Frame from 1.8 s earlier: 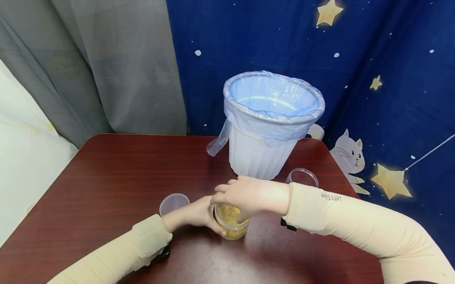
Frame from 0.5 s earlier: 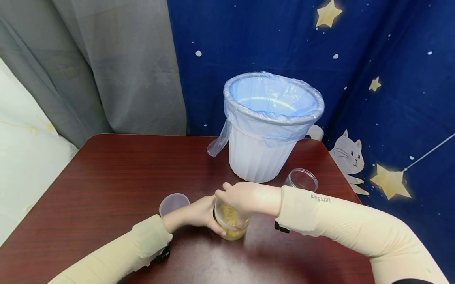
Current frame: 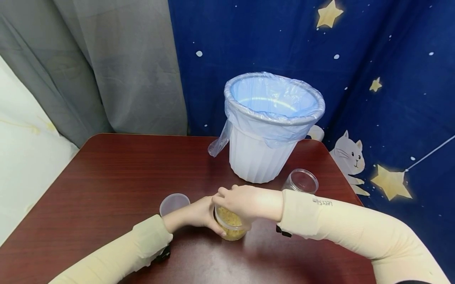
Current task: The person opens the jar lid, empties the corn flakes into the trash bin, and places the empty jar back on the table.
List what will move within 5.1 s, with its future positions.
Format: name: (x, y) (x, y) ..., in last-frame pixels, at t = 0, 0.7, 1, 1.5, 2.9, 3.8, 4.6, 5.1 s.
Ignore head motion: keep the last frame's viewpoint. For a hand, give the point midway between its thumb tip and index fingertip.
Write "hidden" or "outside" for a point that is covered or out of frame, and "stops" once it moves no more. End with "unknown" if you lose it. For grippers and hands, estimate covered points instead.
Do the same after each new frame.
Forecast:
clear plastic jar lid: (233, 210) (233, 210) (234, 210) (233, 210) (234, 210) (234, 209) (239, 205) (250, 201)
right hand: (228, 217) (217, 216) (224, 212) (224, 215) (226, 215) (222, 218) (233, 206) (245, 202)

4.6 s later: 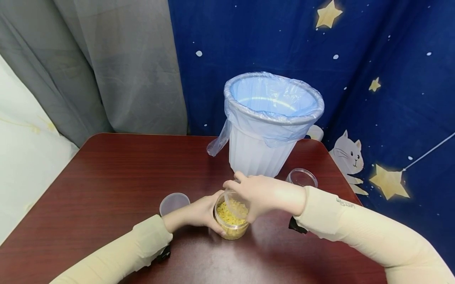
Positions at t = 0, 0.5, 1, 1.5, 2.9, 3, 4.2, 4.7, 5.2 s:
clear plastic jar of corn flakes: (232, 218) (233, 215) (233, 214) (233, 215) (234, 215) (234, 215) (233, 215) (231, 215) (223, 212)
clear plastic jar lid: (238, 204) (249, 200) (262, 201) (268, 207) (275, 223) stops
left hand: (225, 216) (226, 216) (226, 215) (226, 215) (226, 215) (226, 215) (226, 215) (224, 215) (216, 211)
right hand: (232, 205) (244, 201) (256, 201) (262, 207) (267, 225) (268, 226) (267, 226) (265, 226) (263, 220)

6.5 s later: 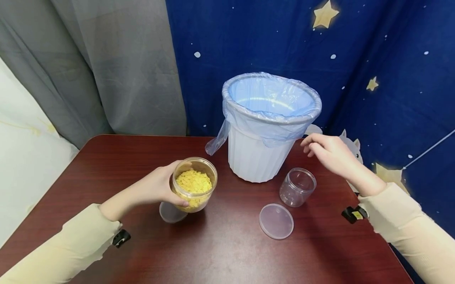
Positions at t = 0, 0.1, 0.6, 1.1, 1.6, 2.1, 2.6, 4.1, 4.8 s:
clear plastic jar of corn flakes: (194, 185) (191, 182) (178, 162) (170, 143) (165, 123) (168, 113) (173, 100) (194, 72) (210, 64)
left hand: (187, 185) (183, 181) (171, 163) (162, 142) (157, 123) (160, 113) (165, 101) (184, 69) (201, 61)
right hand: (303, 144) (307, 139) (318, 119) (318, 113) (312, 114) (310, 114) stops

